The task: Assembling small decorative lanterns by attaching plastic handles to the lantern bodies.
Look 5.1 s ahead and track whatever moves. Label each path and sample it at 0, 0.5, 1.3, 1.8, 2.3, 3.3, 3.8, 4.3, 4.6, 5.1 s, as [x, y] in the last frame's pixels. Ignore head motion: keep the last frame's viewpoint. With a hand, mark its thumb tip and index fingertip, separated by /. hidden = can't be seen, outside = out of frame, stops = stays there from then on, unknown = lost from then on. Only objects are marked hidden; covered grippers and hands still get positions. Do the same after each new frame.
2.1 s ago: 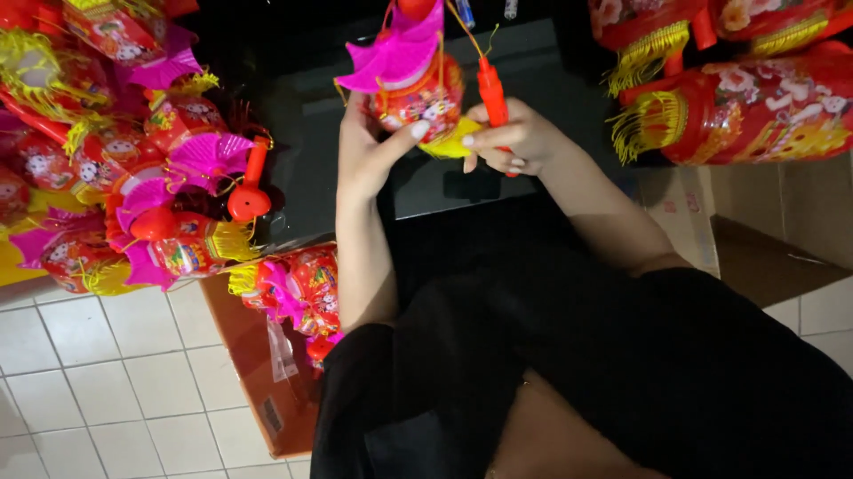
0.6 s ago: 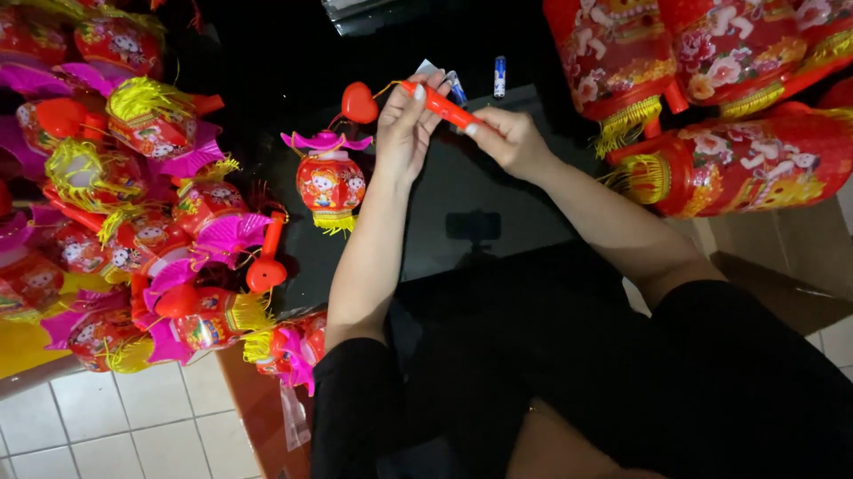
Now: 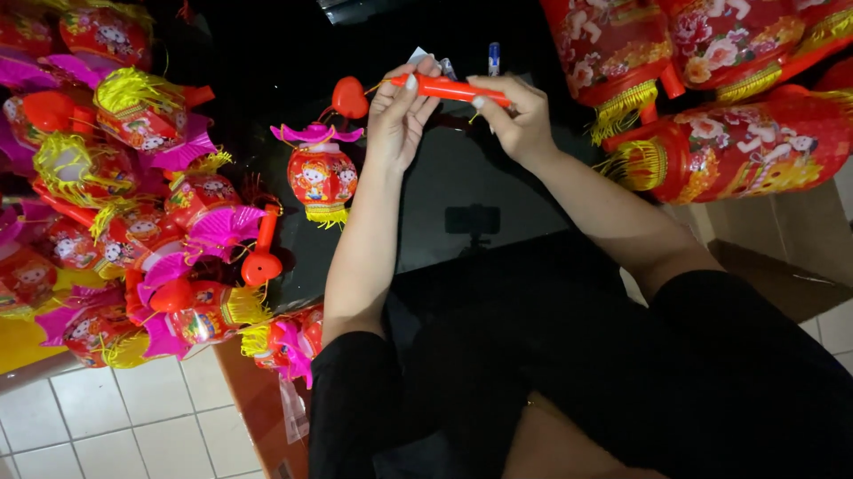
red plastic tube handle: [456, 90] [456, 96] [447, 95] [441, 92] [411, 105] [412, 107] [415, 103] [424, 107] [417, 98] [421, 80]
blue and white battery: [448, 68] [448, 68] [448, 68] [438, 70] [430, 72] hidden hidden hidden hidden hidden
blue and white battery: [493, 59] [493, 59] [493, 59] [493, 59] hidden hidden hidden hidden hidden [381, 60]
left hand: [413, 82]/[415, 66] [413, 82]/[414, 68] [411, 80]/[412, 69] [422, 89]/[408, 91] [398, 76]/[376, 83] [418, 90]/[390, 95] [422, 92]/[392, 95] [435, 101]/[402, 100] [418, 89]/[388, 94] [362, 67]/[365, 71]
right hand: [477, 99]/[470, 84] [471, 107]/[472, 96] [477, 97]/[463, 89] [458, 114]/[453, 79] [444, 82]/[439, 73] unknown

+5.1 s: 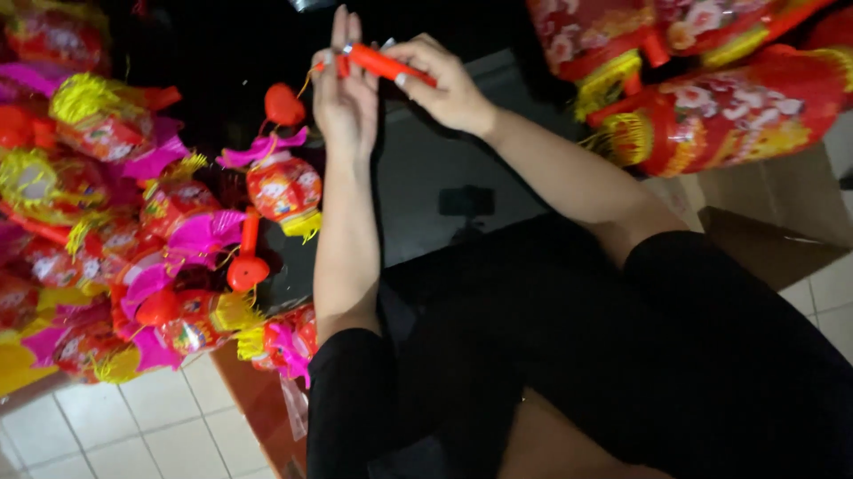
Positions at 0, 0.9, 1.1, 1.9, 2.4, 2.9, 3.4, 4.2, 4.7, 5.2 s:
red plastic tube handle: [392, 68] [397, 53] [390, 55] [417, 55] [420, 55] [417, 54] [414, 56] [420, 85] [427, 77] [421, 76]
blue and white battery: [348, 49] [359, 33] hidden hidden hidden hidden hidden hidden hidden hidden
left hand: [330, 58]/[333, 62] [330, 31]/[353, 17] [333, 31]/[355, 18] [373, 43]/[364, 23] [379, 45]/[373, 26] [382, 43]/[377, 25] [388, 43]/[385, 26] [390, 48]/[392, 34] [389, 43]/[395, 29] [389, 49]/[398, 21]
right hand: [399, 77]/[386, 57] [408, 67]/[395, 36] [409, 68]/[394, 38] [415, 64]/[411, 44] [410, 66]/[419, 56] [408, 68]/[415, 42] [409, 71]/[409, 51] [416, 57]/[411, 82] [424, 45]/[419, 79] [424, 53]/[407, 81]

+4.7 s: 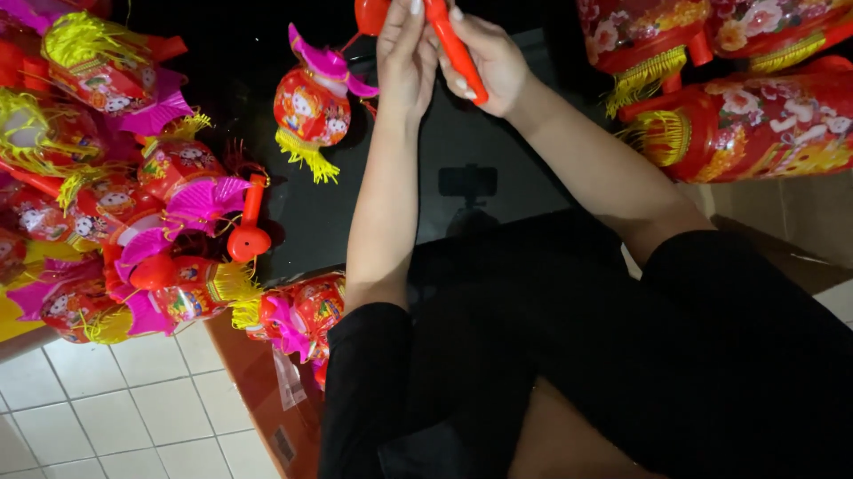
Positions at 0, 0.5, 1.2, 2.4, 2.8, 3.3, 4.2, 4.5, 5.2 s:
small red lantern with pink top and yellow tassel: [312, 106] [312, 106] [312, 106] [406, 144] [406, 150] [430, 169] [470, 236] [455, 208] [351, 182]
red plastic tube handle: [456, 52] [449, 51] [465, 36] [482, 93] [479, 105] [472, 106] [528, 159] [508, 152] [492, 89]
left hand: [420, 9]/outside [419, 16]/outside [428, 30]/outside [370, 135]/[409, 112] [379, 139]/[410, 117] [419, 179]/[405, 123] [442, 235]/[418, 173] [420, 190]/[432, 159] [444, 166]/[434, 152]
right hand: [457, 15]/[446, 54] [455, 25]/[434, 54] [474, 24]/[456, 47] [488, 61]/[453, 73] [480, 88]/[450, 87] [470, 120]/[462, 91] [523, 196]/[528, 183] [513, 139]/[491, 119] [498, 67]/[469, 95]

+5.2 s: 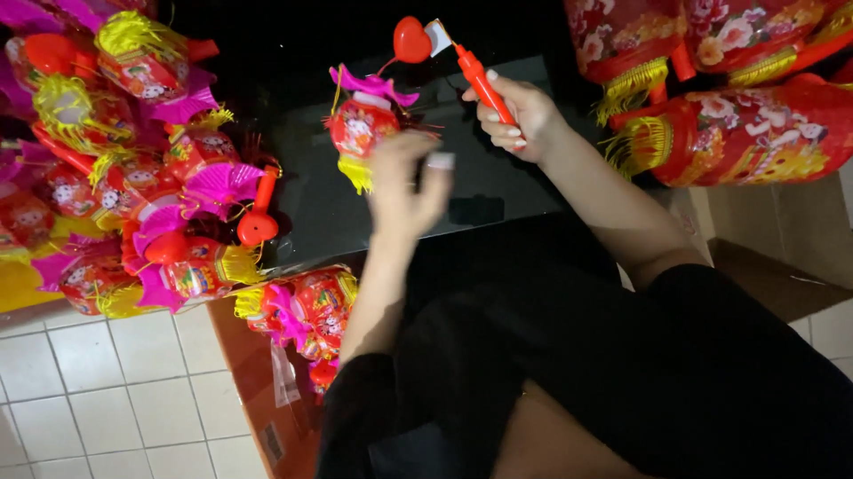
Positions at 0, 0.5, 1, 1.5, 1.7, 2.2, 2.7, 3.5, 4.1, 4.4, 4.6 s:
red plastic tube handle: [488, 93] [494, 90] [473, 84] [461, 81] [470, 84] [466, 81] [465, 83] [469, 85] [441, 122] [417, 104] [422, 70]
blue and white battery: hidden hidden hidden hidden hidden hidden hidden hidden [419, 85] [405, 84] [420, 113]
left hand: [438, 154]/[430, 141] [465, 76]/[479, 53] [458, 83]/[458, 54] [433, 73]/[433, 48] [430, 72]/[434, 49] [423, 71]/[428, 48] [425, 70]/[428, 53] [428, 72]/[433, 56] [406, 59]/[421, 59] [407, 55]/[430, 60] [412, 59]/[439, 48]
right hand: [494, 73]/[468, 98] [491, 80]/[482, 86] [483, 95]/[475, 89] [490, 93]/[495, 112] [482, 106]/[500, 99] [492, 104]/[490, 103] [489, 100]/[487, 93] [492, 98]/[496, 69] [441, 137]/[442, 131] [407, 113]/[409, 97] [413, 41]/[415, 37]

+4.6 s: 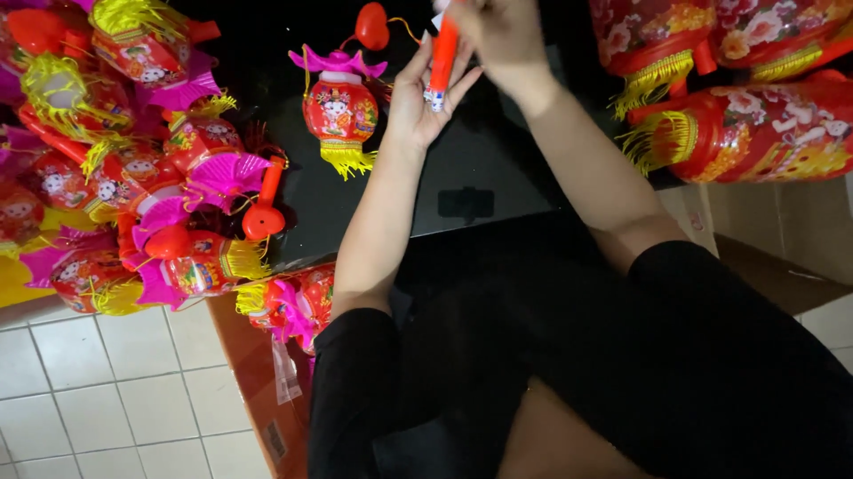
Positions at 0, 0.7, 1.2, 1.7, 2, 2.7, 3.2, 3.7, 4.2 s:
red plastic tube handle: [444, 53] [461, 62] [482, 33] [518, 30] [468, 73] [470, 66] [469, 62] [464, 60] [471, 55]
blue and white battery: [436, 100] [454, 63] [483, 43] [482, 25] stops
left hand: [427, 44]/[454, 33] [423, 41]/[450, 17] [434, 40]/[432, 34] [426, 41]/[430, 35] [418, 40]/[430, 32] [426, 45]/[429, 18] stops
right hand: [436, 22]/[437, 18] [447, 77]/[444, 41] [474, 49]/[483, 25] [509, 33]/[505, 20] [469, 82]/[472, 80] [475, 76]/[483, 65] [470, 72]/[484, 59] [465, 80]/[482, 57] [472, 75]/[477, 67]

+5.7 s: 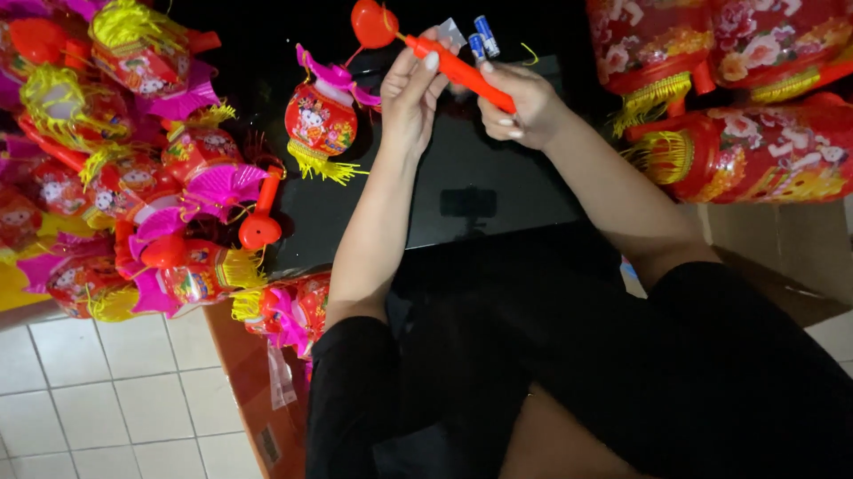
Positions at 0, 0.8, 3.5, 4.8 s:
small red lantern with pink top and yellow tassel: [320, 118] [320, 118] hidden [294, 314]
red plastic tube handle: [465, 76] [466, 76] [426, 245] hidden
right hand: [486, 68]/[470, 88] [469, 85]/[473, 82] [409, 233]/[412, 247] [336, 200]/[331, 198]

